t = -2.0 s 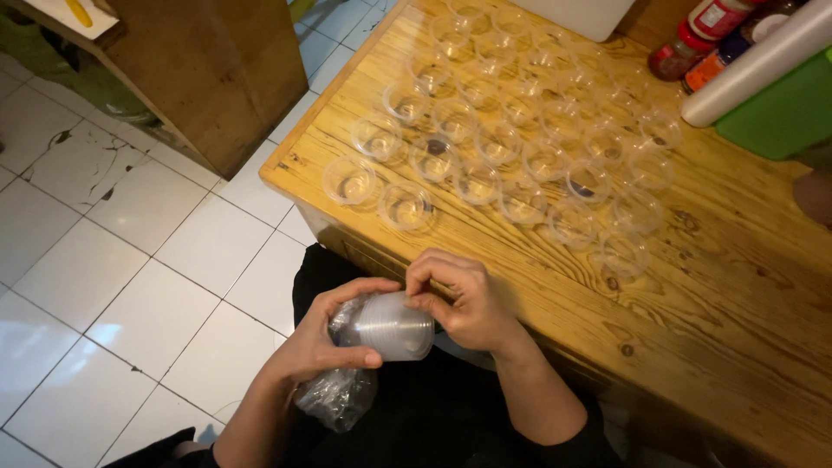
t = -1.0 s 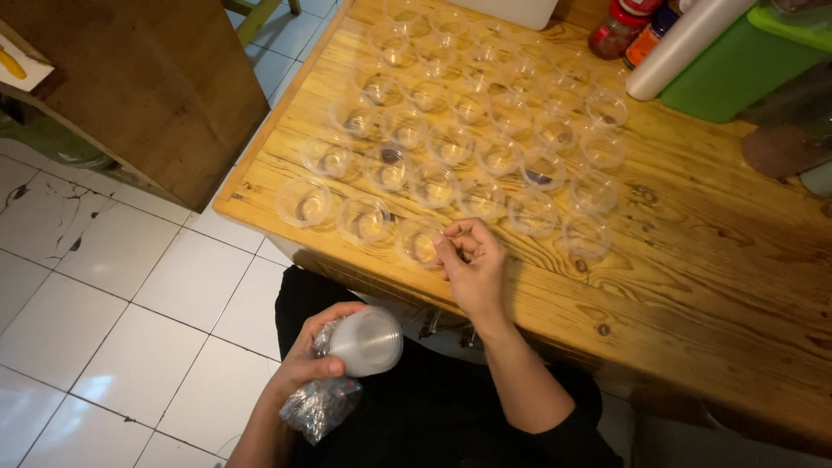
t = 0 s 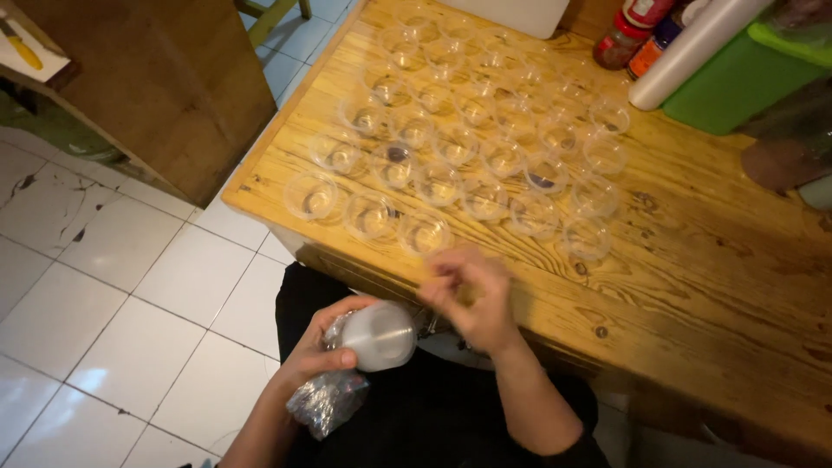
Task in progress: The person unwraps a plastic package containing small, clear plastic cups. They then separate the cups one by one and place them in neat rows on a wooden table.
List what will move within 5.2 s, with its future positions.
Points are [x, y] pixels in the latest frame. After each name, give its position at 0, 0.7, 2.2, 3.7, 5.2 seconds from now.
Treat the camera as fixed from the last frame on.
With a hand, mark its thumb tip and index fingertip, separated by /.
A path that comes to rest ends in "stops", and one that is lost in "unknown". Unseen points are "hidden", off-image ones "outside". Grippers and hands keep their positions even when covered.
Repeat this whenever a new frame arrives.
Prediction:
stack of clear cups in plastic wrap: [373, 338] [401, 349] [398, 352] [310, 359] [344, 346]
clear plastic cup: hidden hidden [484, 257] [464, 246] hidden
left hand: [353, 358]/[379, 306] [407, 382]/[414, 313] [383, 370]/[405, 320] [282, 383]/[325, 321] [324, 371]/[355, 315]
right hand: [422, 287]/[428, 271] [417, 314]/[422, 308] [446, 274]/[468, 251] [358, 245]/[378, 207] [402, 253]/[434, 220]

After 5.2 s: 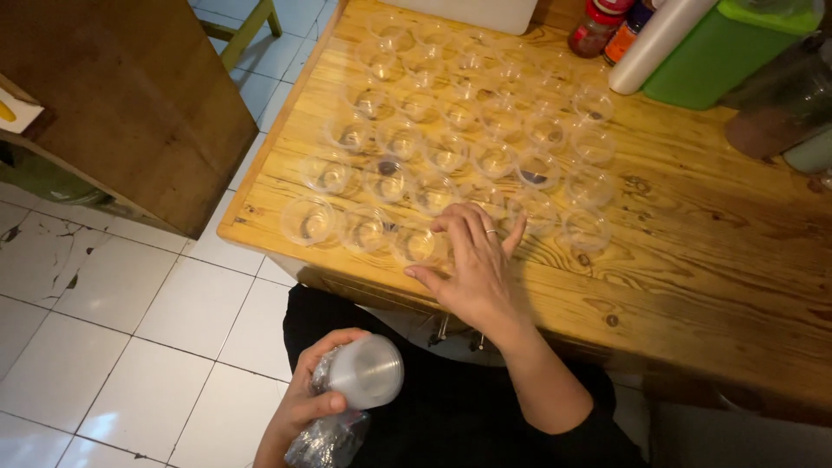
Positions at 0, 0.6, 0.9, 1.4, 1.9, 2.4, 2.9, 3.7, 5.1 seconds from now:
stack of clear cups in plastic wrap: [360, 373] [369, 373] [370, 378] [428, 368] [452, 390] [435, 375] [439, 376] [480, 390] [462, 381]
left hand: [343, 402]/[366, 338] [351, 399]/[375, 339] [352, 404]/[375, 343] [432, 395]/[435, 326] [455, 416]/[464, 352] [419, 382]/[440, 339] [423, 384]/[443, 342] [466, 403]/[481, 354] [457, 388]/[472, 349]
right hand: [407, 270]/[434, 233] [448, 273]/[482, 234] [454, 265]/[488, 234] [448, 334]/[445, 321] [479, 360]/[485, 364] [551, 274]/[550, 247] [538, 266]/[543, 243] [490, 362]/[494, 352] [587, 275]/[591, 257]

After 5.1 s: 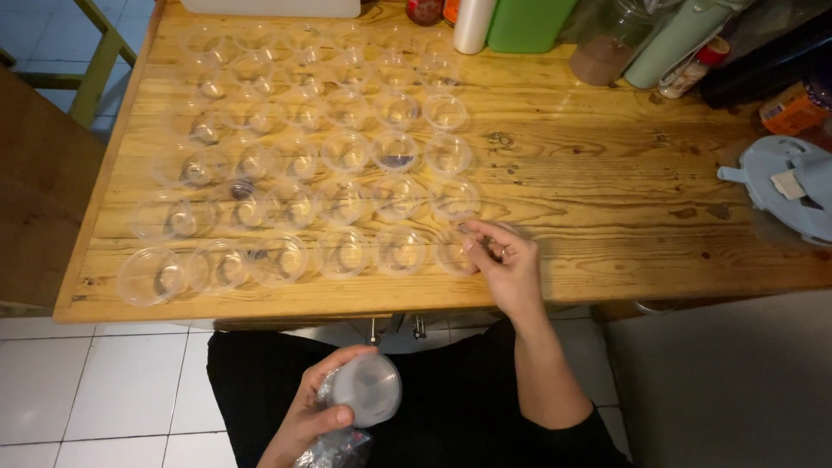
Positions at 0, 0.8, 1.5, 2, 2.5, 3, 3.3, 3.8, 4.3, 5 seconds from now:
stack of clear cups in plastic wrap: [361, 390] [383, 366] [365, 395] [337, 369] [336, 363] [332, 350] [344, 350] [350, 359] [333, 366] [361, 350]
clear plastic cup: hidden hidden [474, 327] [507, 90] [494, 78] [482, 75] stops
clear plastic cup: hidden hidden hidden hidden hidden hidden hidden [391, 349] [527, 65] [497, 118]
left hand: [349, 402]/[372, 352] [413, 388]/[406, 322] [351, 413]/[388, 360] [336, 383]/[342, 347] [335, 375]/[340, 339] [309, 375]/[340, 311] [367, 358]/[364, 294] [381, 367]/[374, 303] [316, 388]/[344, 325] [348, 364]/[372, 314]
right hand: [463, 244]/[464, 225] [401, 335]/[401, 326] [489, 300]/[489, 294] [520, 78]/[513, 75] [503, 70]/[506, 72] [476, 53]/[478, 54] [359, 323]/[334, 301] [362, 311]/[363, 314] [542, 63]/[553, 65] [508, 111]/[509, 108]

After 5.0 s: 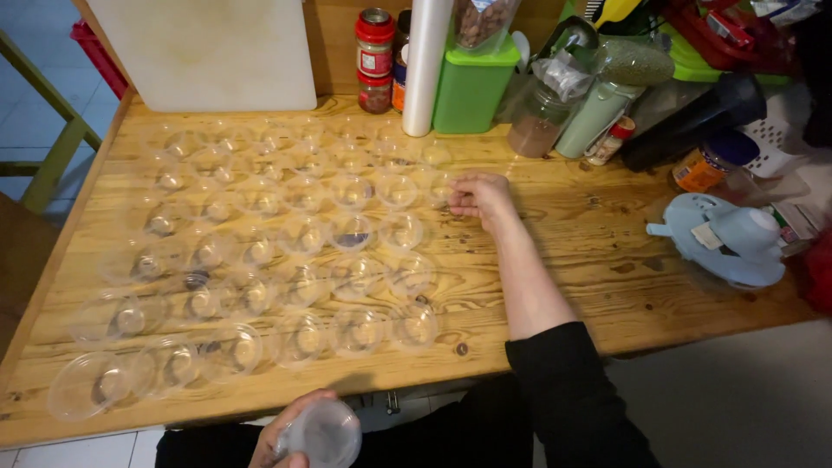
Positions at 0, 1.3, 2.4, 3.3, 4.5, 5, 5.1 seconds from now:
stack of clear cups in plastic wrap: [320, 436] [302, 443] [300, 465] [324, 432] [317, 440] [319, 442] [323, 454]
clear plastic cup: hidden hidden [458, 205] [445, 223] stops
left hand: [304, 454]/[333, 394] [337, 445]/[326, 385] outside/[327, 411] [313, 444]/[344, 389] [362, 453]/[349, 395] [365, 459]/[357, 397] outside/[361, 411]
right hand: [452, 185]/[453, 182] [305, 403]/[299, 398] [463, 187]/[469, 170] [451, 220]/[453, 211] [330, 398]/[328, 391] [335, 393]/[343, 398] [339, 420]/[344, 412]

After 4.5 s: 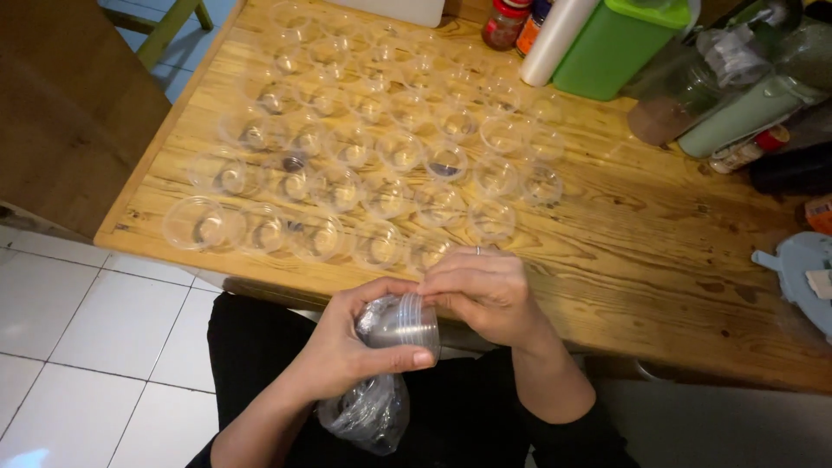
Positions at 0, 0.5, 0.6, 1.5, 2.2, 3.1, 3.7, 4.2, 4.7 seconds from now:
stack of clear cups in plastic wrap: [395, 330] [397, 333] [398, 344] [371, 351] [382, 358] [412, 383] [372, 373] [365, 347] [381, 342]
clear plastic cup: hidden hidden hidden hidden hidden hidden [641, 120] [594, 127] [590, 122]
left hand: [431, 356]/[426, 304] [432, 362]/[433, 309] [427, 375]/[432, 322] [372, 362]/[398, 323] [387, 359]/[410, 330] [423, 402]/[434, 363] [373, 384]/[404, 352] [358, 351]/[385, 338] [377, 344]/[407, 331]
right hand: [421, 298]/[419, 291] [426, 294]/[431, 302] [426, 319]/[428, 315] [561, 224]/[563, 219] [560, 222]/[565, 215] [447, 359]/[441, 363] [651, 133]/[653, 122] [606, 130]/[606, 122] [601, 126]/[599, 120]

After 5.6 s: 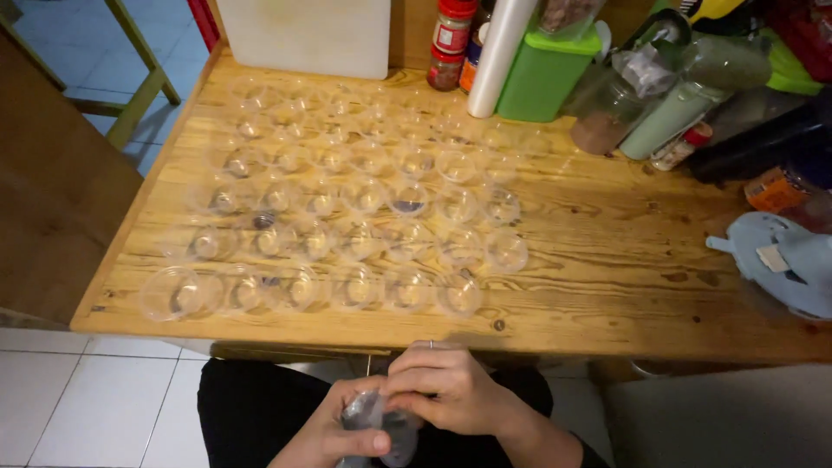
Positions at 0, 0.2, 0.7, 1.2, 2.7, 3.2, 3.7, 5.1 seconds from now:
stack of clear cups in plastic wrap: [377, 425] [384, 429] [387, 429] [365, 412] [378, 392] [388, 383] [379, 389] [386, 383]
clear plastic cup: hidden hidden hidden [558, 199] [543, 176] stops
clear plastic cup: hidden hidden hidden hidden hidden hidden [437, 399] [548, 211]
left hand: [390, 438]/[402, 412] [392, 445]/[412, 413] [396, 445]/[411, 420] [359, 416]/[393, 378] [368, 400]/[395, 359] [428, 409]/[409, 357] [398, 404]/[405, 363] [368, 370]/[413, 351]
right hand: [385, 401]/[382, 389] [393, 403]/[393, 397] [400, 403]/[403, 405] [578, 191]/[576, 195] [572, 179]/[574, 169] [407, 361]/[406, 353] [457, 362]/[454, 368] [525, 279]/[529, 253]

